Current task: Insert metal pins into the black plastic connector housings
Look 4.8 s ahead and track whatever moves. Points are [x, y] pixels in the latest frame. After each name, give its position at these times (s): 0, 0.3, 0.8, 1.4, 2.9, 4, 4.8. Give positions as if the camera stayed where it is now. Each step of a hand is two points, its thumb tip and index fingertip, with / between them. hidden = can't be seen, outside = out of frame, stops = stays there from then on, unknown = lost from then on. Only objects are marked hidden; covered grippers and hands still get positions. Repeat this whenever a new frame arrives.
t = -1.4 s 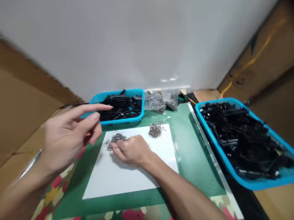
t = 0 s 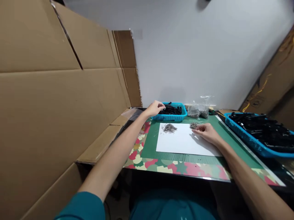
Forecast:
black plastic connector housing: [162, 107] [161, 117] [174, 123] [175, 125] [177, 132] [177, 127] [179, 130]
left hand: [166, 108]/[165, 110] [168, 116]/[166, 117] [177, 123]/[171, 125] [174, 127]/[175, 124] [179, 131]/[179, 132] [180, 129]/[175, 130] [183, 131]/[179, 135]
right hand: [192, 130]/[197, 134] [192, 133]/[194, 134] [192, 134]/[193, 136] [190, 136]/[192, 137] stops

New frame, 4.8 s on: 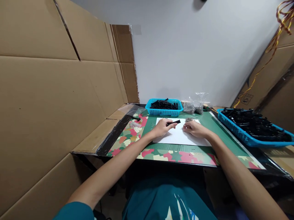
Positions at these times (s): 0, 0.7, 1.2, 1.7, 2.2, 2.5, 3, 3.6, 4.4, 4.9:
small metal pin: hidden hidden hidden hidden hidden [183, 127] [178, 120] [174, 122] [179, 119] [181, 120]
right hand: [183, 129]/[185, 132] [183, 130]/[185, 132] [182, 128]/[183, 131] [184, 129]/[183, 130] [184, 130]/[184, 131] [181, 129]/[183, 130] [176, 121]/[177, 123] [176, 123]/[174, 122] [180, 119]/[179, 122] [181, 119]/[183, 122]

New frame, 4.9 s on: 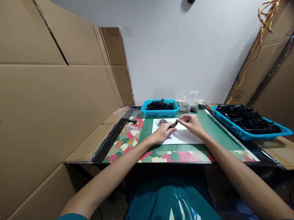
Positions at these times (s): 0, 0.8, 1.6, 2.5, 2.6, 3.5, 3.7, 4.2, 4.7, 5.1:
black plastic connector housing: [174, 125] [176, 129] [176, 129] [174, 129] [175, 130] [173, 125] [173, 119] [172, 120] [171, 119] [167, 119]
small metal pin: [178, 120] [180, 127] [179, 127] [179, 126] [179, 126] [178, 121] [177, 120] [174, 122] [173, 122] [172, 123]
left hand: [177, 128]/[176, 130] [177, 129]/[172, 135] [177, 126]/[171, 134] [179, 130]/[174, 135] [179, 132]/[175, 135] [176, 127]/[172, 132] [175, 122]/[174, 125] [176, 124]/[173, 125] [175, 124]/[171, 125] [174, 121]/[170, 125]
right hand: [177, 119]/[180, 122] [181, 128]/[182, 130] [178, 128]/[181, 129] [178, 125]/[179, 127] [177, 126]/[178, 128] [178, 122]/[179, 124] [177, 120]/[177, 123] [174, 122]/[175, 125] [176, 124]/[174, 124] [171, 123]/[176, 129]

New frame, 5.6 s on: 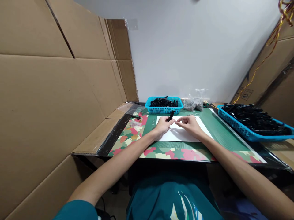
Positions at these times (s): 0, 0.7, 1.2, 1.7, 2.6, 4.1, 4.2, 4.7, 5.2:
black plastic connector housing: [171, 116] [173, 117] [177, 124] [178, 129] stops
small metal pin: [175, 122] [178, 120] [182, 122] [182, 125] [182, 126] [180, 125] [180, 125] [181, 125] [183, 122]
left hand: [177, 119]/[173, 122] [178, 119]/[176, 124] [181, 125]/[171, 132] [182, 134]/[173, 135] [180, 131]/[173, 136] stops
right hand: [175, 122]/[177, 125] [176, 121]/[177, 124] [181, 121]/[184, 124] [182, 126]/[183, 128] [182, 126]/[183, 129] [180, 124]/[185, 129] [180, 122]/[188, 129] [180, 122]/[183, 128] [183, 116]/[183, 124]

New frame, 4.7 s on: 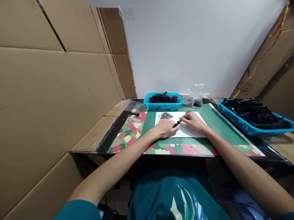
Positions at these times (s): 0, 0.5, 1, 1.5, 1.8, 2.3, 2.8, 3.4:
right hand: [179, 117]/[182, 124] [182, 111]/[182, 120] [180, 120]/[180, 123] [182, 121]/[183, 124] [181, 121]/[183, 124] [179, 120]/[183, 125] [186, 107]/[183, 120] [179, 111]/[185, 121]

